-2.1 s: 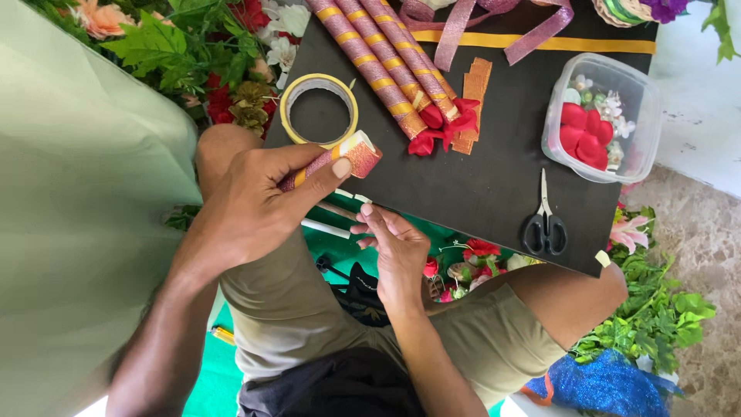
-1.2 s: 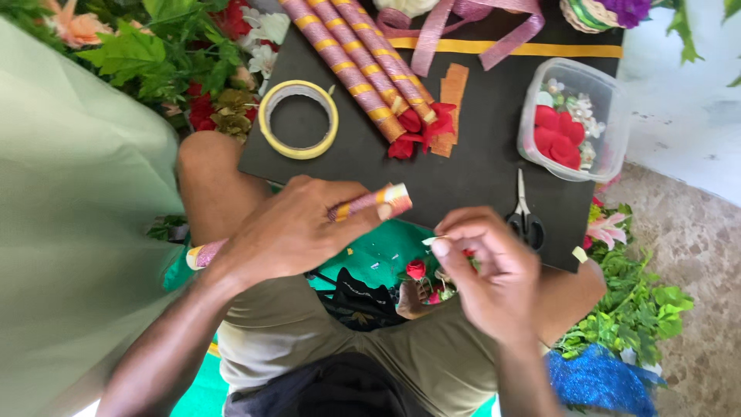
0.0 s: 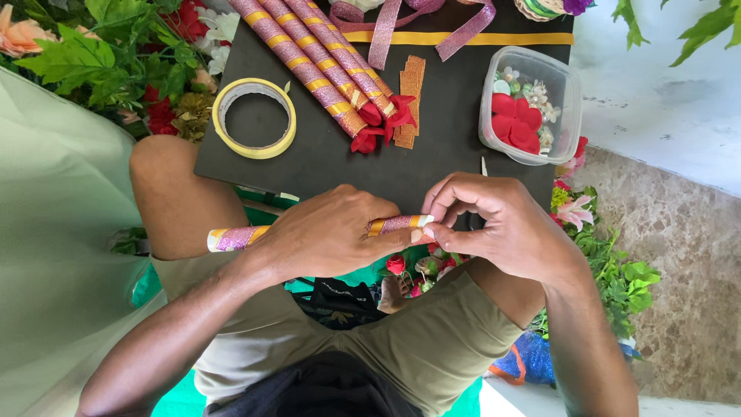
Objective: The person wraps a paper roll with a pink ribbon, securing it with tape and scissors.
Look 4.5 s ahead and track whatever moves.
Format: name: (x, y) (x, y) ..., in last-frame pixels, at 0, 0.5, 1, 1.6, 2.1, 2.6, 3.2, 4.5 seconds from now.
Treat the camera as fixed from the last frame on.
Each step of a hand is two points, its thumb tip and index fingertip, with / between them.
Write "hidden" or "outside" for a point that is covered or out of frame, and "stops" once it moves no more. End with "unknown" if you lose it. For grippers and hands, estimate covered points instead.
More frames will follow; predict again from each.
paper roll wrapped in pink and gold ribbon: (321, 232) (321, 228) (329, 226) (385, 185) (434, 143) (413, 148) (410, 151) (403, 152)
small piece of pale tape: (426, 220) (423, 214) (429, 210) (448, 120) hidden hidden hidden hidden
left hand: (424, 231)/(366, 249) (428, 225)/(371, 245) (423, 218)/(369, 239) (445, 130)/(432, 175) (484, 65)/(467, 131) (457, 73)/(443, 134) (455, 72)/(437, 140) (448, 77)/(436, 146)
right hand: (427, 231)/(434, 227) (431, 225)/(428, 217) (434, 226)/(420, 203) (478, 147)/(468, 127) (492, 81)/(496, 96) (479, 99)/(482, 110) (471, 101)/(474, 112) (464, 100)/(467, 114)

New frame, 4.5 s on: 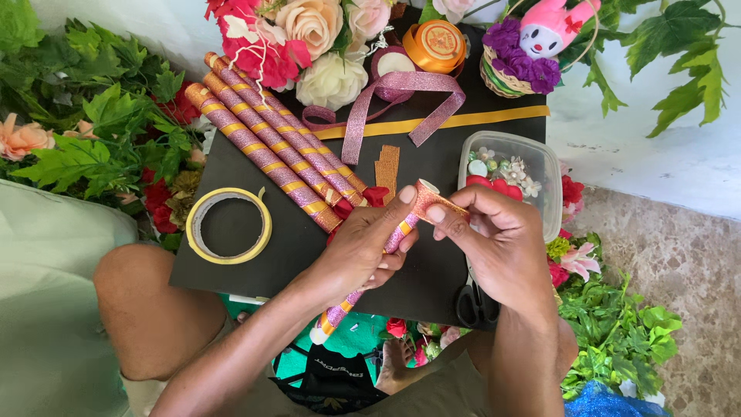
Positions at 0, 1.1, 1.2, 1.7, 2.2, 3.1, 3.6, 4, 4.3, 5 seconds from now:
paper roll wrapped in pink and gold ribbon: (373, 262) (376, 268) (372, 267) (372, 261) (376, 263) (381, 266) (383, 264) (381, 270) (378, 274) (377, 277)
left hand: (412, 189)/(408, 250) (416, 192)/(417, 248) (411, 191)/(412, 246) (392, 173)/(400, 229) (395, 172)/(398, 232) (407, 186)/(413, 244) (400, 181)/(406, 239) (398, 181)/(404, 243) (400, 181)/(400, 245) (412, 199)/(418, 252)
right hand: (430, 209)/(434, 222) (413, 206)/(409, 194) (417, 203)/(415, 195) (422, 195)/(426, 208) (418, 192)/(425, 207) (418, 196)/(417, 189) (422, 195)/(429, 194) (428, 195)/(433, 204) (428, 199)/(432, 205) (420, 211)/(418, 198)

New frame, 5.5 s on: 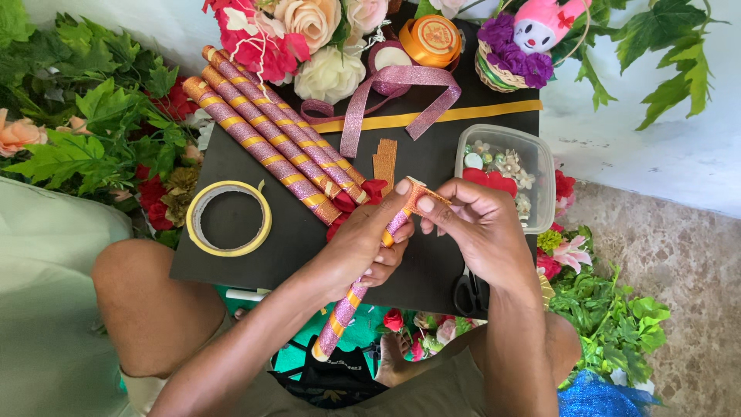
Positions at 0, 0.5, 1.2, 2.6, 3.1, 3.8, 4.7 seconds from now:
paper roll wrapped in pink and gold ribbon: (367, 269) (369, 274) (369, 267) (363, 284) (381, 276) (340, 270) (245, 236)
left hand: (401, 181)/(400, 237) (401, 180)/(398, 239) (406, 188)/(403, 241) (403, 185)/(397, 249) (419, 214)/(434, 245) (385, 199)/(394, 238) (245, 158)/(290, 185)
right hand: (420, 202)/(424, 218) (419, 205)/(422, 215) (416, 204)/(417, 214) (419, 205)/(414, 202) (427, 208)/(432, 209) (442, 222)/(428, 235) (277, 296)/(277, 295)

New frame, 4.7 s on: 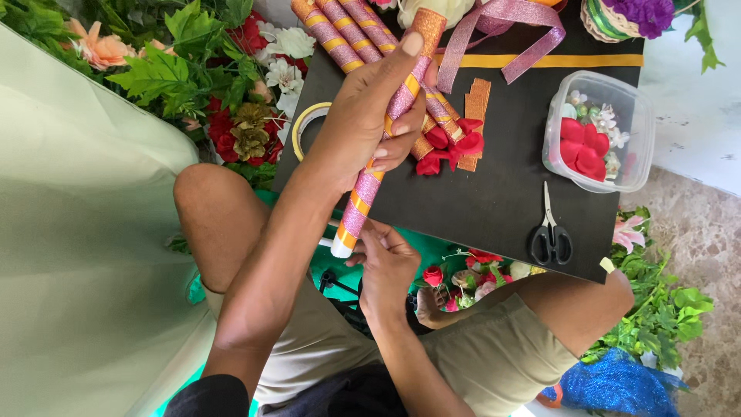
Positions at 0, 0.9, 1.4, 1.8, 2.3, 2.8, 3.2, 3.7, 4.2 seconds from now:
paper roll wrapped in pink and gold ribbon: (386, 134) (445, 210) (443, 211) (445, 212) (447, 220) (454, 213) (420, 145) (441, 228) (430, 303)
small piece of pale tape: hidden (538, 148) (539, 150) (547, 156) (564, 152) (500, 98) (438, 46) hidden hidden
left hand: (413, 46)/(432, 89) (518, 150)/(511, 179) (515, 152)/(512, 181) (528, 160)/(517, 189) (537, 153)/(509, 202) (517, 127)/(523, 175) (391, 62)/(439, 92) (485, 113)/(521, 169) (449, 272)/(469, 300)
right hand: (360, 221)/(357, 221) (531, 156)/(526, 160) (527, 155)/(524, 162) (532, 160)/(530, 167) (532, 168)/(525, 159) (536, 185)/(503, 181) (462, 253)/(457, 232) (604, 230)/(568, 220) (509, 269)/(493, 263)

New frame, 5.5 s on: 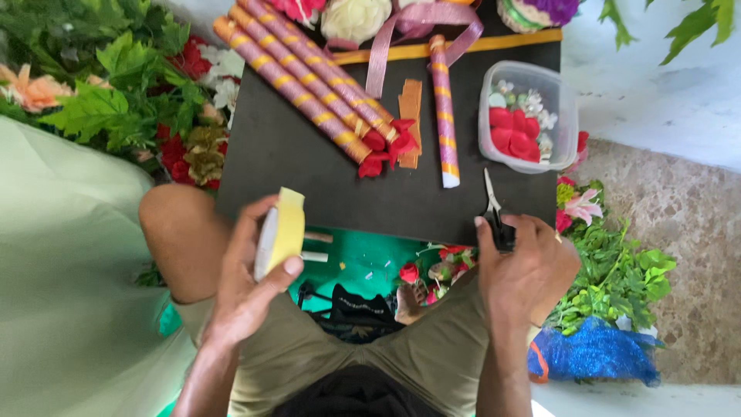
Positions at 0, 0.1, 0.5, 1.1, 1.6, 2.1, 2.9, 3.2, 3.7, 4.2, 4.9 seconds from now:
yellow tape roll: (281, 240) (292, 258) (309, 280) (308, 268) (310, 266) (311, 266) (307, 280) (303, 299) (300, 296) (308, 293) (308, 286)
black-handled scissors: (496, 215) (496, 216) (500, 222) (435, 231) (322, 205) (315, 204) (315, 200) (314, 199) (322, 202) (365, 253) (355, 246)
left hand: (299, 261)/(280, 202) (303, 276)/(299, 225) (317, 293)/(314, 244) (318, 276)/(312, 234) (321, 272)/(313, 229) (322, 270)/(314, 229) (319, 276)/(313, 249) (314, 283)/(309, 274) (315, 285)/(311, 257) (316, 259)/(332, 243) (313, 237)/(335, 242)
right hand: (481, 223)/(506, 220) (483, 229)/(504, 228) (494, 243)/(513, 236) (410, 263)/(415, 251) (312, 222)/(328, 216) (317, 223)/(327, 211) (324, 216)/(333, 208) (322, 217)/(334, 209) (328, 221)/(342, 208) (351, 282)/(389, 277) (343, 264)/(380, 272)

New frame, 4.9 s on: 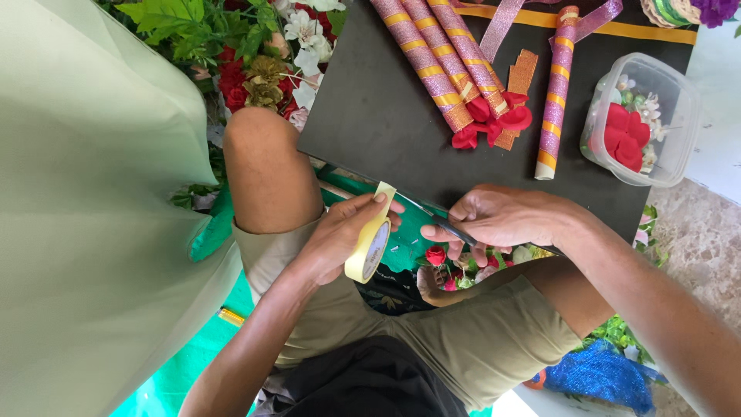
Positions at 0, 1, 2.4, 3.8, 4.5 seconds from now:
yellow tape roll: (367, 248) (367, 250) (383, 250) stops
black-handled scissors: (438, 219) (427, 213) (433, 181) (446, 195) (463, 225)
left hand: (385, 200)/(403, 209) (387, 198)/(401, 211) (409, 203)/(423, 207) stops
right hand: (421, 235)/(450, 251) (409, 230)/(449, 244) (419, 198)/(450, 200) (442, 208)/(463, 215) (450, 244)/(484, 262)

